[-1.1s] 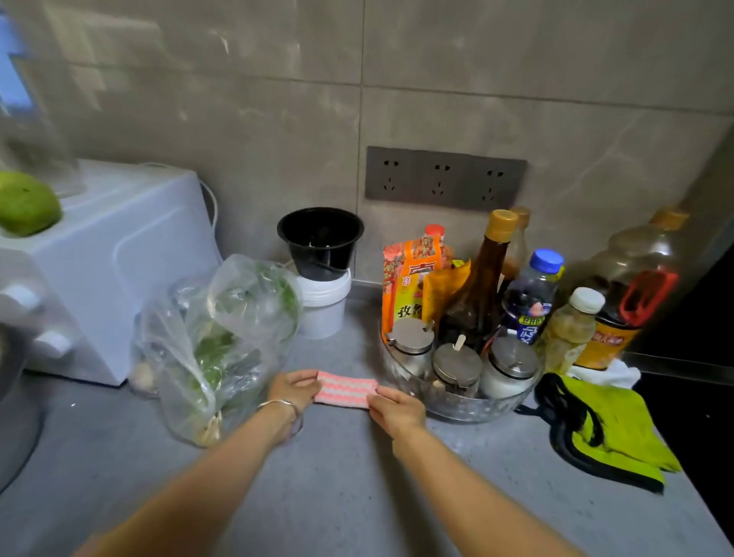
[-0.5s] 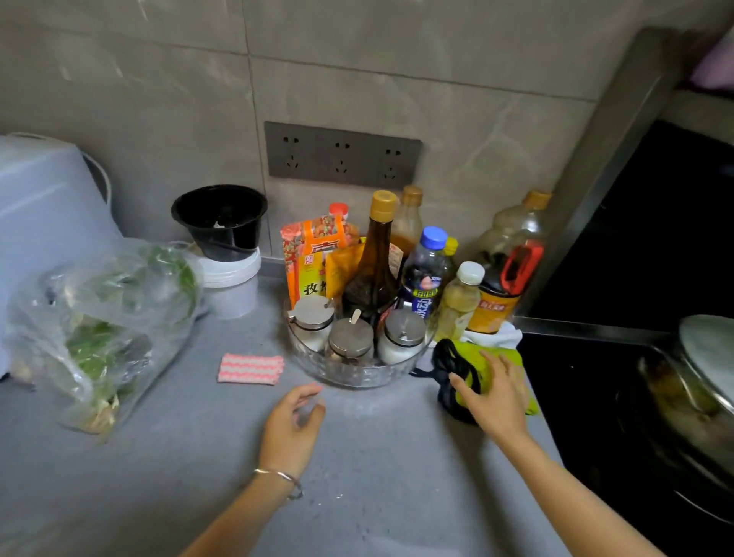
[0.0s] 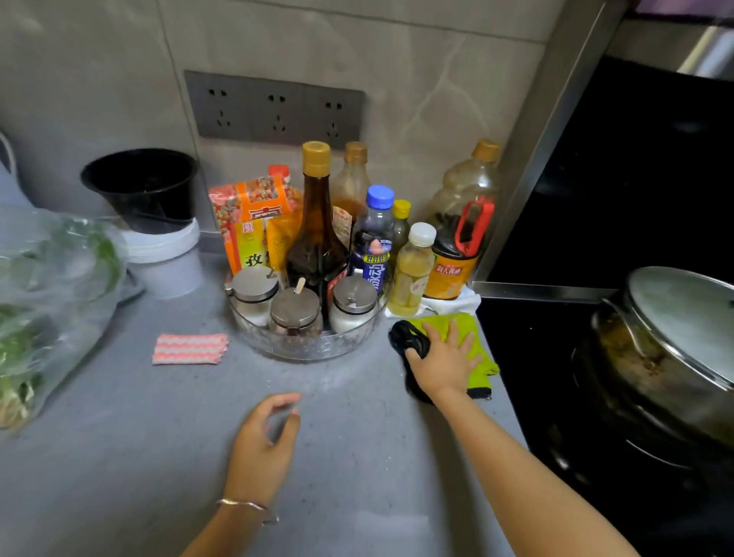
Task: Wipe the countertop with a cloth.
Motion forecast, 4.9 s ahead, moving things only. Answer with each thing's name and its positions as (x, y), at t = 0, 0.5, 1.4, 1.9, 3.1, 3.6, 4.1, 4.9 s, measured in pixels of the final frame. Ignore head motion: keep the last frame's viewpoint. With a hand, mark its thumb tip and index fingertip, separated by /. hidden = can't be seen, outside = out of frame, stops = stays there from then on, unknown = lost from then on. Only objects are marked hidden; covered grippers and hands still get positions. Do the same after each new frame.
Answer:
lime green cloth with black trim: (444, 356) (440, 419) (353, 429) outside outside outside outside (447, 516)
left hand: (298, 414)/(303, 403) (153, 506)/(147, 482) outside outside outside outside outside outside/(234, 524)
right hand: (407, 350)/(425, 323) (391, 419)/(412, 371) (310, 415)/(338, 384) outside outside outside outside (398, 488)/(427, 445)

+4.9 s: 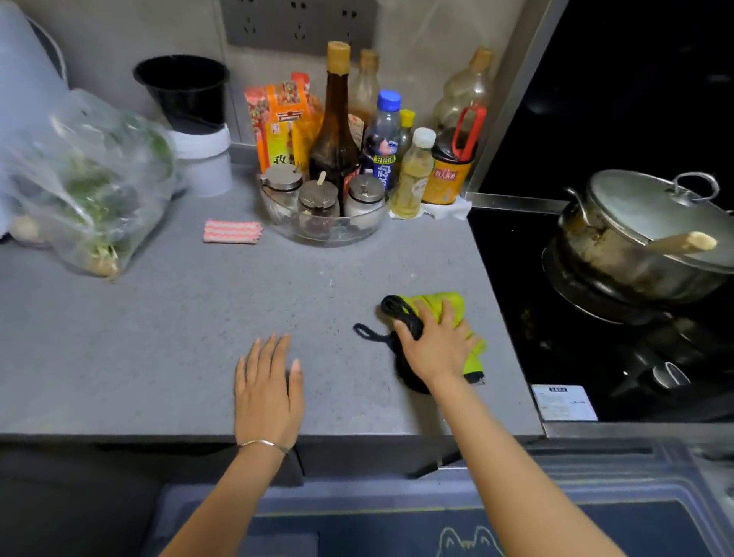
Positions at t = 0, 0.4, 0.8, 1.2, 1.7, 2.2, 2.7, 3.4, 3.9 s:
lime green cloth with black trim: (434, 339) (392, 393) (568, 392) (321, 394) (384, 381) (446, 307) (179, 335) (466, 283) (413, 273)
left hand: (293, 360)/(283, 336) (290, 366)/(283, 339) (337, 377)/(323, 354) (233, 376)/(225, 354) (222, 351)/(211, 330) (176, 353)/(162, 339) (97, 350)/(80, 341) (275, 305)/(257, 294) (321, 273)/(305, 256)
right hand: (399, 319)/(422, 297) (360, 403)/(376, 379) (530, 375)/(560, 363) (278, 399)/(303, 376) (355, 395)/(369, 361) (413, 294)/(440, 280) (148, 358)/(157, 318) (436, 279)/(463, 263) (380, 269)/(400, 248)

